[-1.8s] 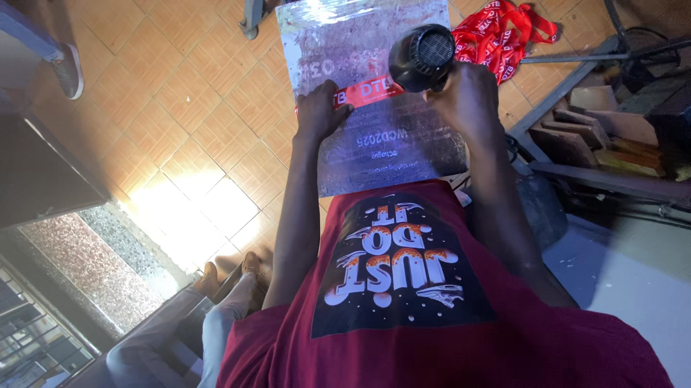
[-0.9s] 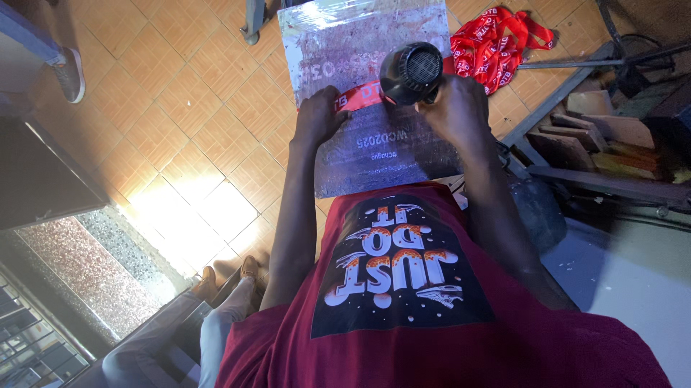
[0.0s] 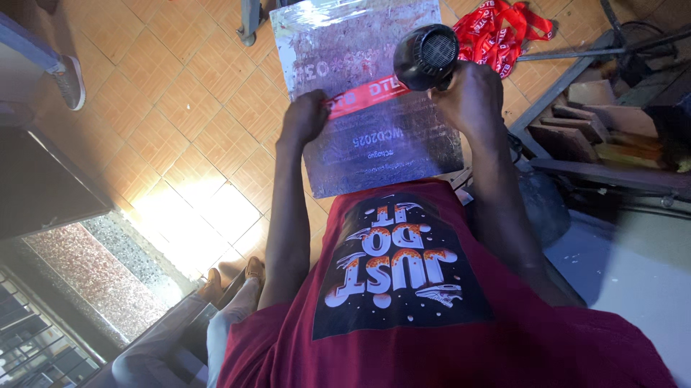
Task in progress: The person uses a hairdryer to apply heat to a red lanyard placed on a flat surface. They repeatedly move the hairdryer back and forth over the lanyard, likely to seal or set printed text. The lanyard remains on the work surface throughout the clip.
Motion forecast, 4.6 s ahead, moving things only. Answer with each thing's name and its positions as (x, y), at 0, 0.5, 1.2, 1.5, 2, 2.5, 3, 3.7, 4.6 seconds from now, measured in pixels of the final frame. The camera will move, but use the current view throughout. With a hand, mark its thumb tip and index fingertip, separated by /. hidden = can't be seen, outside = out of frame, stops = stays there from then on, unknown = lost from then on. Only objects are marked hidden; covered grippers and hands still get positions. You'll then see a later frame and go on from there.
black hairdryer: (425, 57) (384, 72) (420, 62) (395, 72) (411, 72) (420, 66) (393, 72) (420, 67) (382, 82)
red lanyard with white lettering: (365, 95) (351, 100) (368, 94) (359, 97) (365, 95) (366, 94) (358, 98) (373, 96) (346, 97)
left hand: (325, 107)/(326, 106) (349, 105)/(339, 91) (357, 110)/(340, 90) (358, 110)/(341, 90) (354, 110)/(341, 88) (357, 109)/(340, 89) (353, 109)/(340, 88) (366, 104)/(363, 94) (352, 108)/(336, 88)
right hand: (429, 90)/(440, 82) (396, 101)/(406, 87) (428, 94)/(440, 84) (402, 98)/(413, 90) (420, 103)/(432, 101) (424, 97)/(437, 95) (400, 100)/(415, 96) (423, 97)/(434, 89) (394, 104)/(409, 102)

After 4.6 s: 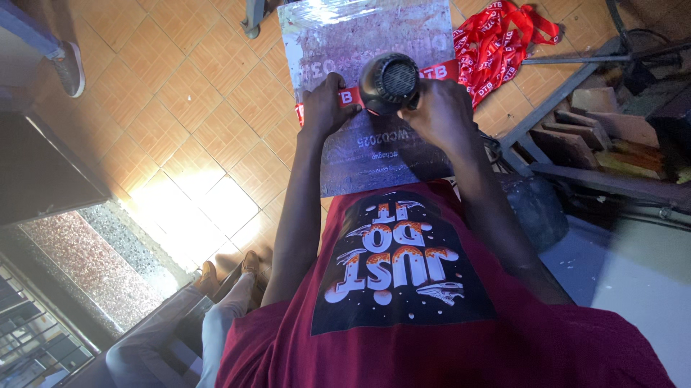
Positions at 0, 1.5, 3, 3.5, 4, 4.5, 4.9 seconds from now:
black hairdryer: (390, 84) (417, 75) (420, 65) (393, 77) (414, 85) (415, 69) (447, 63)
red lanyard with white lettering: (352, 97) (370, 94) (366, 93) (357, 97) (366, 94) (369, 95) (381, 90)
left hand: (358, 109)/(342, 88) (359, 120)/(340, 88) (334, 98)/(327, 92) (350, 104)/(330, 88) (347, 105)/(330, 90) (352, 99)/(334, 87) (359, 97)/(349, 85)
right hand: (401, 107)/(416, 105) (423, 105)/(435, 97) (422, 97)/(433, 86) (400, 104)/(411, 99) (411, 117)/(427, 113) (421, 96)/(436, 91) (454, 90)/(468, 88)

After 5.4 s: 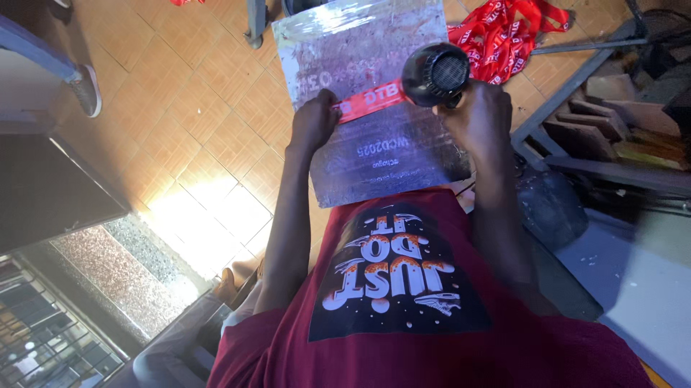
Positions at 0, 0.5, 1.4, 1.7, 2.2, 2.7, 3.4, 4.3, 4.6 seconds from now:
black hairdryer: (435, 75) (378, 94) (385, 99) (393, 92) (415, 75) (416, 76) (384, 87) (388, 93) (401, 91)
red lanyard with white lettering: (370, 100) (342, 110) (350, 108) (355, 106) (372, 99) (367, 101) (348, 104) (352, 103) (360, 100)
left hand: (337, 112)/(333, 103) (347, 115)/(330, 102) (347, 113)/(332, 103) (345, 115)/(333, 103) (364, 112)/(353, 89) (330, 115)/(326, 103) (360, 114)/(341, 91) (358, 122)/(340, 92) (354, 122)/(340, 93)
right hand: (440, 104)/(454, 104) (393, 115)/(406, 113) (401, 121)/(413, 119) (409, 118)/(421, 114) (425, 103)/(438, 99) (423, 104)/(439, 102) (398, 108)/(411, 106) (404, 115)/(418, 113) (416, 112)/(428, 111)

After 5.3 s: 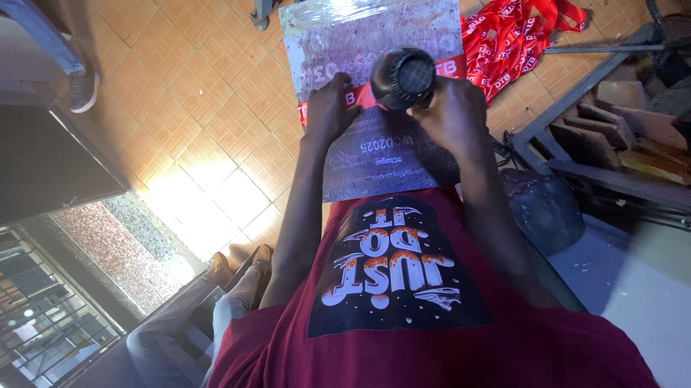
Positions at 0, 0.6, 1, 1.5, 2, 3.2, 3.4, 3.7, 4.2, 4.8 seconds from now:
black hairdryer: (403, 79) (453, 63) (398, 76) (414, 80) (405, 86) (402, 91) (428, 82) (451, 70) (378, 86) (423, 79)
red lanyard with white lettering: (365, 96) (375, 93) (364, 95) (371, 93) (367, 94) (366, 94) (389, 87) (381, 94) (344, 98) (373, 92)
left hand: (361, 109)/(349, 81) (324, 105)/(320, 99) (361, 107)/(349, 86) (362, 112)/(349, 86) (362, 113)/(348, 87) (364, 102)/(355, 83) (384, 87)/(378, 79) (343, 104)/(347, 95) (360, 104)/(342, 86) (359, 112)/(340, 84)
right hand: (408, 106)/(424, 102) (456, 95)/(468, 98) (406, 106)/(416, 100) (422, 110)/(434, 109) (416, 115)/(427, 110) (410, 117)/(423, 114) (428, 111)/(443, 106) (452, 101)/(466, 98) (383, 110)/(401, 100) (425, 108)/(440, 106)

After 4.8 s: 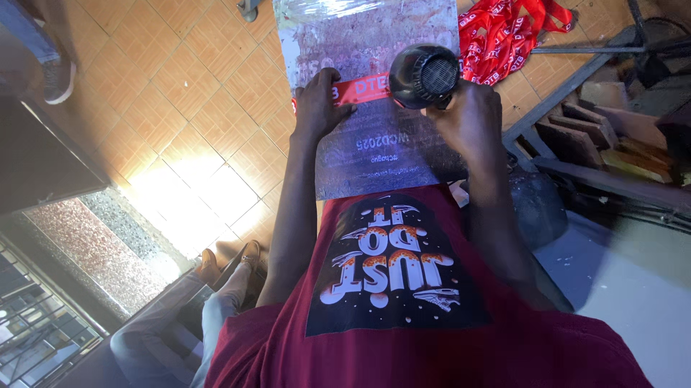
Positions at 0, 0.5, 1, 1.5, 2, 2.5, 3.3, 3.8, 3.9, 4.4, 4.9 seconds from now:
black hairdryer: (424, 77) (387, 92) (447, 68) (397, 80) (464, 64) (414, 72) (442, 71) (388, 85) (393, 83) (426, 76) (413, 88)
red lanyard with white lettering: (370, 88) (347, 94) (374, 87) (351, 92) (390, 82) (363, 87) (376, 84) (347, 89) (351, 88) (372, 85) (366, 85)
left hand: (356, 108)/(338, 80) (363, 113)/(339, 79) (357, 115)/(339, 80) (362, 111)/(338, 79) (377, 86)/(374, 70) (345, 93)/(338, 78) (354, 105)/(339, 77) stops
right hand: (426, 106)/(441, 104) (396, 118)/(415, 107) (444, 99)/(470, 93) (402, 110)/(420, 102) (459, 94)/(485, 97) (421, 99)/(437, 99) (445, 104)/(456, 104) (403, 109)/(415, 106) (408, 110)/(420, 105) (431, 106)/(445, 104) (422, 117)/(435, 109)

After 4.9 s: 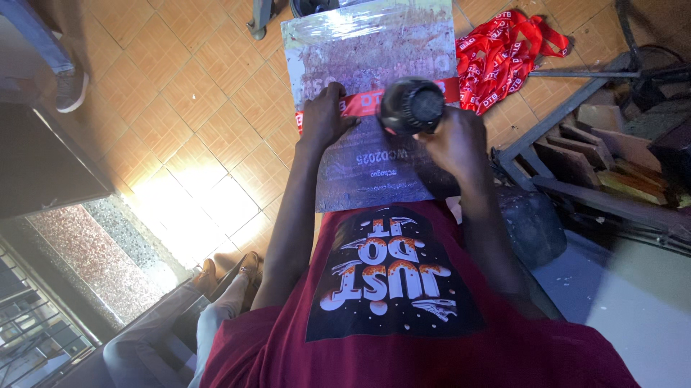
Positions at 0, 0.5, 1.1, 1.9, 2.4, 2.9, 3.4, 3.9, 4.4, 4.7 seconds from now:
black hairdryer: (411, 107) (437, 88) (403, 90) (417, 95) (413, 105) (417, 94) (411, 89) (451, 82) (394, 90) (414, 94)
red lanyard with white lettering: (367, 102) (387, 101) (362, 105) (371, 105) (369, 104) (369, 105) (368, 104) (386, 102) (357, 108) (370, 106)
left hand: (355, 122)/(342, 94) (377, 101)/(374, 93) (358, 113)/(344, 99) (358, 127)/(344, 97) (358, 128)/(344, 97) (358, 128)/(343, 97) (360, 124)/(344, 96) (370, 103)/(370, 93) (349, 113)/(340, 100) (356, 118)/(342, 97)
right hand: (420, 134)/(432, 127) (437, 117)/(450, 117) (410, 113)/(424, 117) (426, 122)/(439, 119) (426, 130)/(435, 126) (423, 124)/(435, 120) (422, 114)/(433, 114) (453, 110)/(468, 109) (409, 117)/(421, 116) (424, 120)/(438, 118)

